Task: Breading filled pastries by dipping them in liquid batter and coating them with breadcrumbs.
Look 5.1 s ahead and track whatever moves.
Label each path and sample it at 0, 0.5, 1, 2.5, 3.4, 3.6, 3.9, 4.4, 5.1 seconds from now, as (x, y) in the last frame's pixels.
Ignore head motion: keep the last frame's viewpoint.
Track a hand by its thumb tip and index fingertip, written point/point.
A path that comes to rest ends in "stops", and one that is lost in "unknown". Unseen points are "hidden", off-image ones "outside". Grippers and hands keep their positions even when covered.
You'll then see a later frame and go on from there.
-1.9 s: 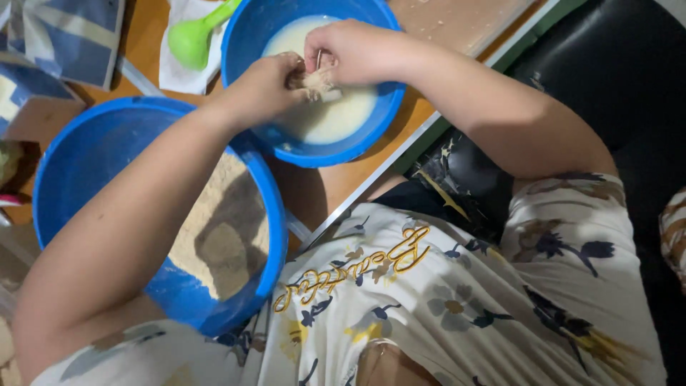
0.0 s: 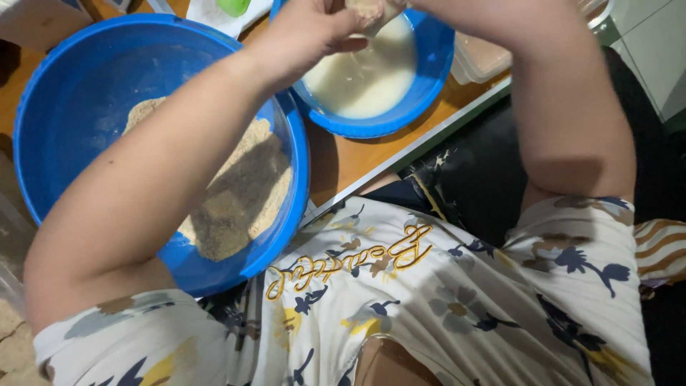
rolled filled pastry: (372, 11) (386, 7) outside (207, 160) (207, 160) (217, 163) (229, 167) (246, 173) (243, 174)
left hand: (369, 16)/(379, 8) (385, 12)/(391, 9) (356, 9)/(365, 2) (193, 126)/(165, 136) (197, 142)/(192, 135) (199, 160)/(193, 156) (186, 149)/(186, 155) (265, 216)/(199, 174) (244, 209)/(230, 212)

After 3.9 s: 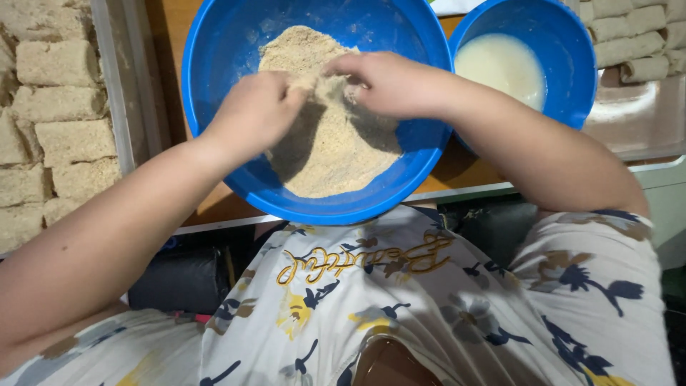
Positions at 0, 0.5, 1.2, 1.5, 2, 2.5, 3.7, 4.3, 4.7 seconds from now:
rolled filled pastry: (325, 126) (327, 138) (323, 137) hidden hidden hidden hidden hidden (325, 97)
left hand: (303, 90)/(293, 95) (319, 184)/(278, 115) (302, 168)/(285, 163) (318, 121)/(300, 123) (300, 87)/(300, 71) (307, 90)/(305, 97) (303, 29)/(318, 74) (300, 84)/(291, 69) (300, 63)/(310, 82)
right hand: (353, 90)/(326, 67) (360, 177)/(362, 114) (366, 154)/(353, 133) (316, 83)/(340, 92) (339, 71)/(313, 66) (341, 77)/(325, 74) (307, 41)/(294, 60) (348, 75)/(341, 48) (330, 66)/(329, 81)

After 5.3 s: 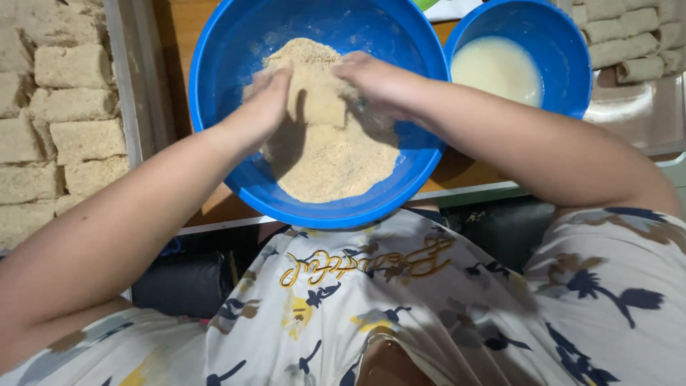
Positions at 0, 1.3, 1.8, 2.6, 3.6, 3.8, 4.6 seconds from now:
rolled filled pastry: (319, 103) (298, 101) (296, 128) (303, 155) (307, 153) (304, 154) (301, 163)
left hand: (287, 65)/(286, 70) (304, 124)/(281, 87) (276, 166)/(260, 124) (270, 180)/(273, 164) stops
right hand: (332, 70)/(335, 68) (314, 127)/(302, 98) (313, 142)/(305, 114) (311, 165)/(293, 144) (322, 157)/(300, 139) (310, 161)/(295, 145) (307, 177)/(290, 149)

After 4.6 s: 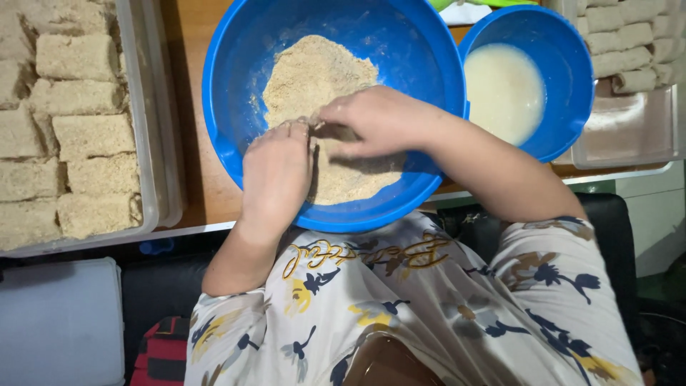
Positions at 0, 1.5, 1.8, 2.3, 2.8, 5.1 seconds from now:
rolled filled pastry: (330, 131) (333, 115) (336, 95) (343, 102) (343, 97) hidden
left hand: (305, 142)/(303, 130) (315, 143)/(307, 122) (324, 145)/(289, 80) (330, 129)/(327, 85) (338, 113)/(343, 79) unknown
right hand: (336, 146)/(319, 117) (332, 128)/(325, 98) (340, 97)/(322, 68) (352, 106)/(338, 67) (360, 97)/(349, 73) outside

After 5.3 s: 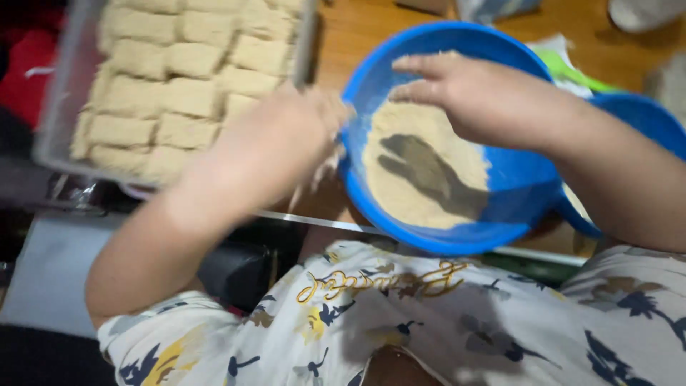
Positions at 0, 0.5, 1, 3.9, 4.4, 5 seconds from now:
rolled filled pastry: hidden hidden hidden hidden outside (594, 198)
left hand: (326, 140)/(332, 121) (406, 197)/(401, 194) (401, 193)/(414, 177) unknown
right hand: (456, 104)/(395, 97) (498, 187)/(478, 170) (482, 197)/(474, 185) unknown

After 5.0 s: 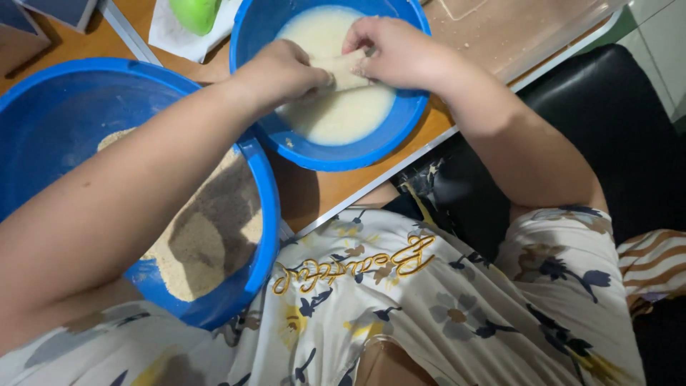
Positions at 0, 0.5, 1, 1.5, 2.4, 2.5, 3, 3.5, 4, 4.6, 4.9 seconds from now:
rolled filled pastry: (341, 72) (350, 71) (346, 65) (341, 58) (348, 73) (348, 64) (330, 47) (356, 13) (347, 29) (358, 41) (356, 43)
left hand: (329, 78)/(319, 83) (335, 86)/(321, 67) (327, 80)/(319, 67) (318, 74)/(316, 52) (333, 86)/(330, 62) (330, 79)/(326, 52) (316, 17)/(330, 36) (343, 17)/(353, 24) (339, 40)/(346, 9) (318, 77)/(314, 50) (321, 95)/(324, 77)
right hand: (356, 69)/(346, 52) (367, 76)/(358, 58) (363, 81)/(354, 56) (358, 75)/(347, 52) (354, 90)/(343, 62) (352, 82)/(350, 55) (351, 60)/(340, 34) (375, 31)/outside (359, 26)/(346, 15) (361, 42)/(357, 21) (365, 35)/(360, 21)

